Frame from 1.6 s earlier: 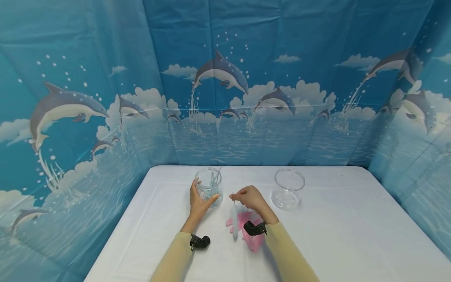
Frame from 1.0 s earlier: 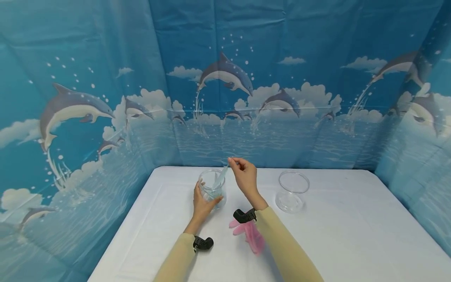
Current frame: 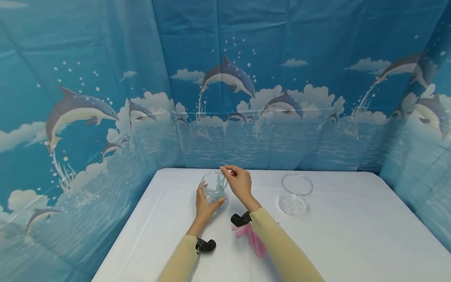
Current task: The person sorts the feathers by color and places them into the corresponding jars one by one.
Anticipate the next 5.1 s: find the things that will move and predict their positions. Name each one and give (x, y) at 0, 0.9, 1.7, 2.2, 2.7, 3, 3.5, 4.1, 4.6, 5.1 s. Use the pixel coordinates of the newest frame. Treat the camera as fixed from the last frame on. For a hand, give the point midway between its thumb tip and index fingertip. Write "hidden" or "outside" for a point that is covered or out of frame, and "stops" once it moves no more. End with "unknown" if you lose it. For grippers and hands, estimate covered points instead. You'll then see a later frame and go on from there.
pink feather: hidden (246, 220) (246, 220) (246, 220) (249, 220) (251, 219) (250, 235) (241, 231) (270, 183) (290, 173)
left hand: (220, 189) (220, 188) (220, 188) (216, 188) (253, 211) (256, 222) (254, 221) (256, 212) (276, 166) (293, 159)
right hand: (229, 167) (312, 159) (307, 190) stops

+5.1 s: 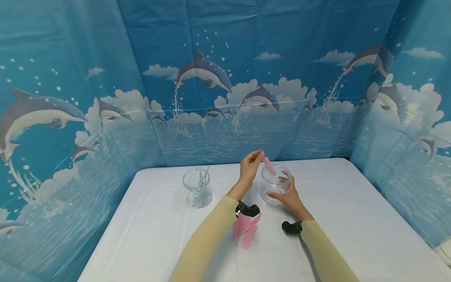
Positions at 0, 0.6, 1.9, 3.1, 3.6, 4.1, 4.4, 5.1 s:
pink feather: (269, 165) (273, 190) (273, 190) hidden hidden hidden hidden hidden
pink feather: hidden hidden (232, 224) (263, 170) (272, 188) hidden hidden hidden
left hand: (270, 152) (249, 184) (244, 214) (266, 152) (279, 163) (253, 197) (255, 211) (259, 204)

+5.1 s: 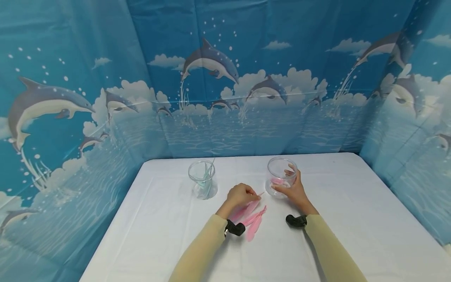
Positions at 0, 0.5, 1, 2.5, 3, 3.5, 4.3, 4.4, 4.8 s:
pink feather: (248, 204) (243, 207) (240, 209) (277, 177) (277, 177) hidden hidden hidden hidden
left hand: (264, 198) (261, 202) (259, 202) (273, 160) (259, 206) (258, 205) (253, 209) (252, 209) (254, 202)

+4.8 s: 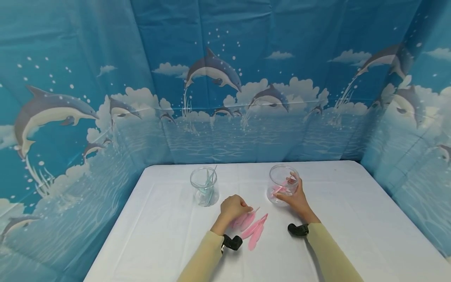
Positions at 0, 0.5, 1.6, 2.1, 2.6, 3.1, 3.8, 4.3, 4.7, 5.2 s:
pink feather: (240, 220) (238, 212) (279, 189) hidden hidden hidden hidden hidden hidden hidden
pink feather: (249, 219) (249, 219) (249, 219) (249, 219) (249, 219) (247, 214) (265, 169) (281, 167) (281, 175) (281, 175)
left hand: (256, 210) (255, 201) (285, 163) (265, 206) (257, 220) (257, 215) (275, 170) (290, 166) (277, 169) (264, 210)

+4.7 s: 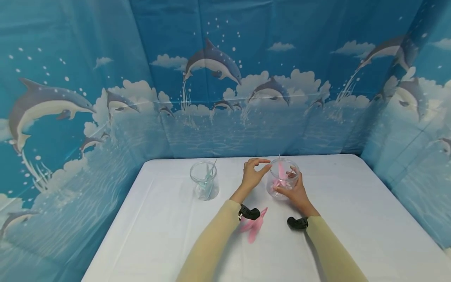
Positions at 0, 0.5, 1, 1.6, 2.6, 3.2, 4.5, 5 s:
pink feather: (243, 218) (243, 218) (244, 219) (257, 190) (276, 178) hidden hidden hidden
pink feather: (251, 224) (251, 224) (251, 224) (251, 224) hidden (251, 222) (255, 202) (276, 164)
left hand: (277, 164) (264, 205) (259, 213) (270, 176) (278, 160) (269, 208) (275, 185) (284, 144)

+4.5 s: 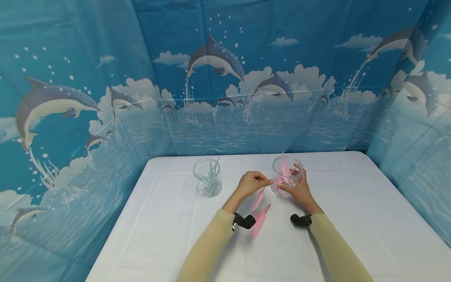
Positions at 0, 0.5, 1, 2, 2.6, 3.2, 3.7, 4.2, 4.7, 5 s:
pink feather: (258, 199) (279, 161) (279, 178) hidden hidden hidden hidden hidden hidden hidden
pink feather: (259, 225) (259, 225) (259, 225) (259, 224) (256, 224) (256, 221) (274, 179) (284, 162) (285, 175) hidden
left hand: (278, 182) (287, 142) (283, 158) (276, 213) (272, 211) (272, 199) (281, 163) (287, 146) (284, 159) (281, 177)

